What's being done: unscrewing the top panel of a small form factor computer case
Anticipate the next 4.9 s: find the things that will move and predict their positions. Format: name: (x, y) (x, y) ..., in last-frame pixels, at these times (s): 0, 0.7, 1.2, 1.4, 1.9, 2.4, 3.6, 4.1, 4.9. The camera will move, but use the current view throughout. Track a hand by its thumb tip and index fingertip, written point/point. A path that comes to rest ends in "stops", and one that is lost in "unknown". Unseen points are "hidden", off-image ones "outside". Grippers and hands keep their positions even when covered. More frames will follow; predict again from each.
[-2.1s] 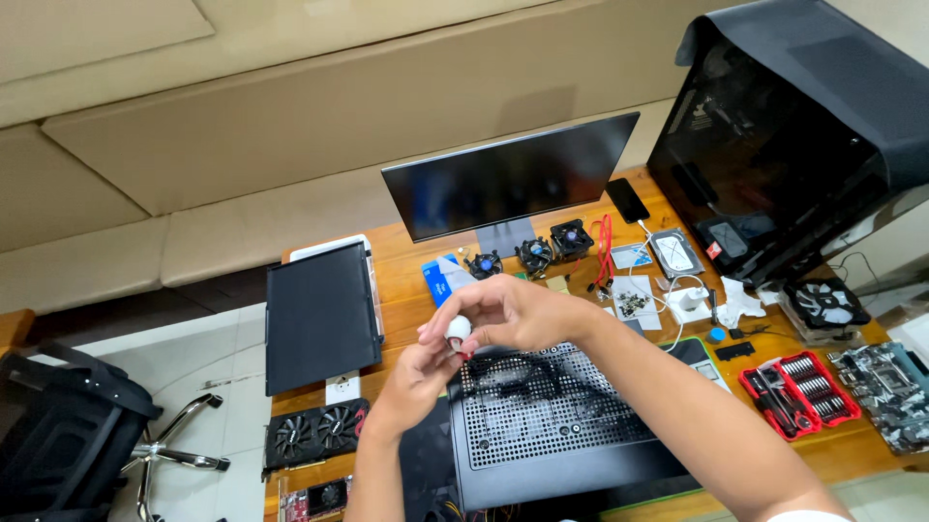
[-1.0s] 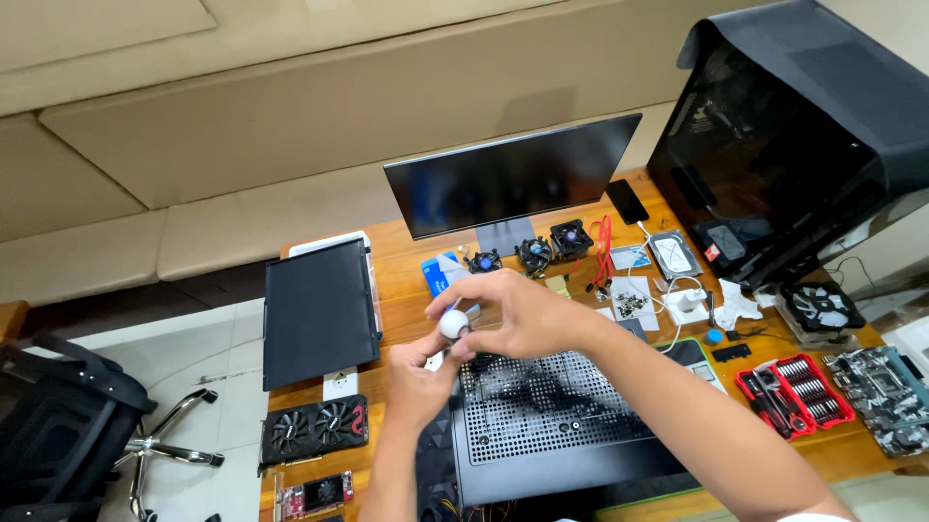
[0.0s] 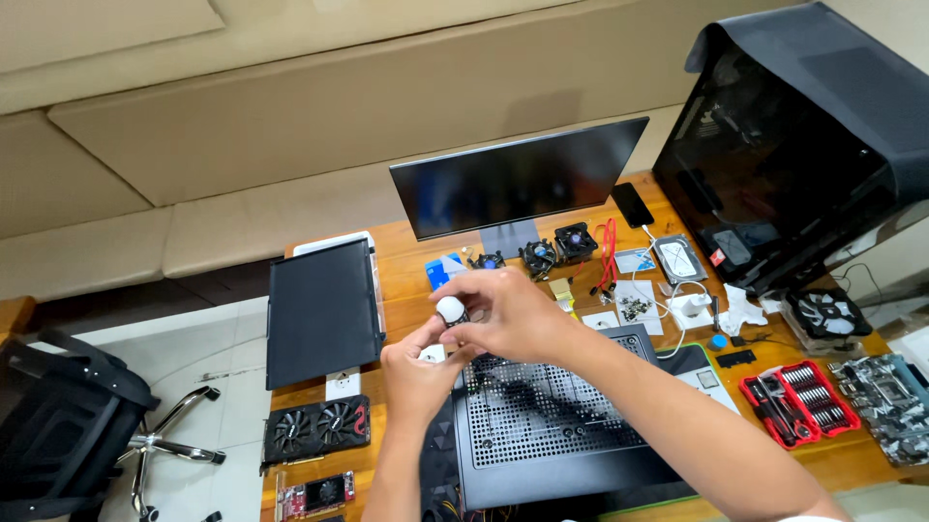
red and black screwdriver with white cap: (456, 322) (464, 323) (457, 330) (459, 334) (460, 330) (465, 332) (501, 320) (579, 311) (580, 318)
left hand: (477, 347)/(457, 326) (486, 351)/(457, 320) (476, 348)/(453, 341) (471, 347)/(466, 327) (474, 350)/(464, 336) (466, 351)/(462, 339) (472, 364)/(482, 350) (502, 355)/(515, 343) (531, 350)/(545, 342)
right hand: (447, 344)/(434, 308) (455, 338)/(449, 301) (441, 349)/(442, 308) (472, 331)/(427, 317) (464, 346)/(442, 311) (453, 354)/(447, 304) (502, 332)/(484, 286) (575, 321)/(574, 275) (571, 326)/(571, 276)

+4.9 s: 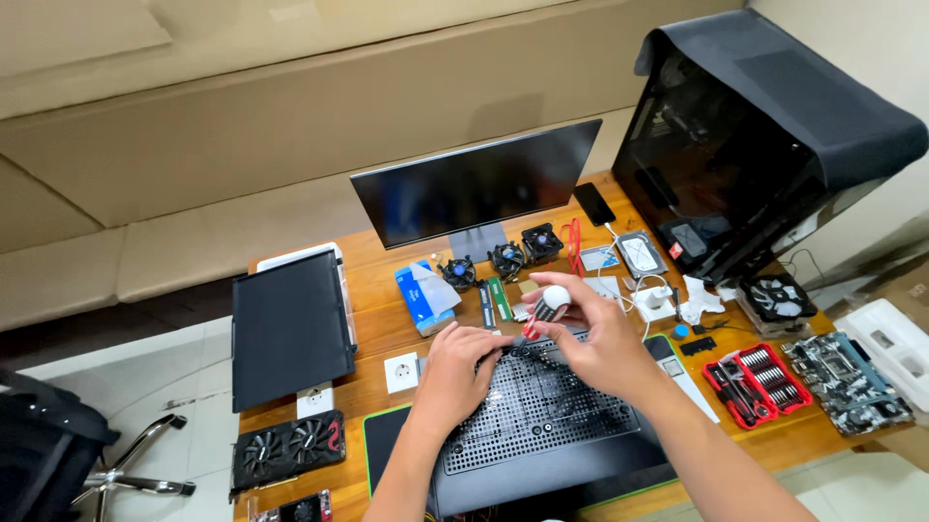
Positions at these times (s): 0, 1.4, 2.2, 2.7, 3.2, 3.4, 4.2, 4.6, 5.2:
red and black screwdriver with white cap: (541, 318) (515, 306) (513, 305) (517, 307) (516, 308) (515, 315) (522, 325) (526, 311) (521, 317)
left hand: (498, 352)/(512, 343) (515, 321)/(521, 315) (514, 320)/(519, 315) (517, 322)/(522, 319) (513, 324)/(520, 316) (523, 331)/(518, 319) (528, 338)/(533, 340) (534, 331)/(528, 327) (472, 315)/(479, 322)
right hand: (533, 326)/(531, 277) (515, 316)/(499, 271) (515, 313)/(495, 271) (515, 319)/(502, 276) (517, 318)/(499, 277) (517, 325)/(495, 285) (519, 328)/(497, 312) (509, 323)/(513, 282) (517, 314)/(498, 296)

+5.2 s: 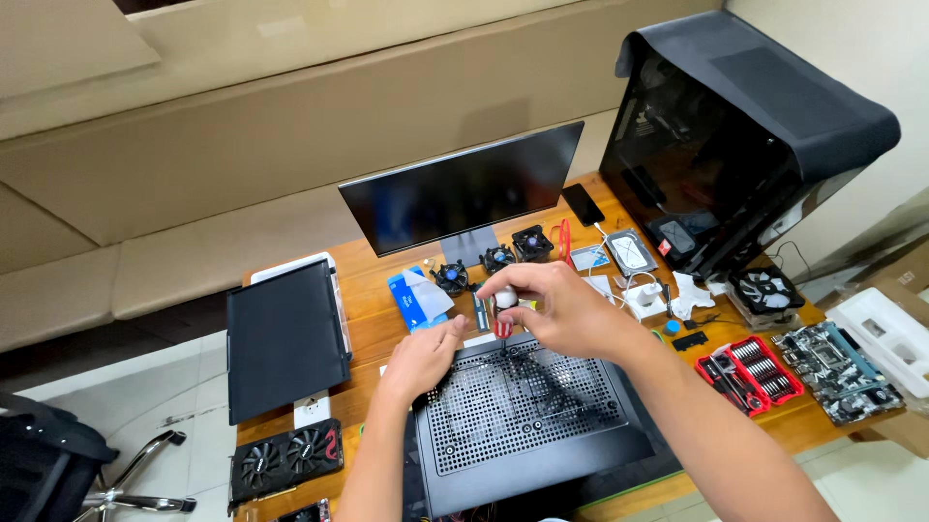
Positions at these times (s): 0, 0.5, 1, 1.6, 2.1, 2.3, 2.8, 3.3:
left hand: (461, 318)/(469, 325) (461, 338)/(442, 370) stops
right hand: (501, 315)/(482, 298) (487, 314)/(490, 290) (511, 339)/(488, 343) (500, 323)/(499, 311) (492, 315)/(510, 301) (504, 327)/(499, 313) (492, 321)/(516, 310) (489, 340)/(489, 317)

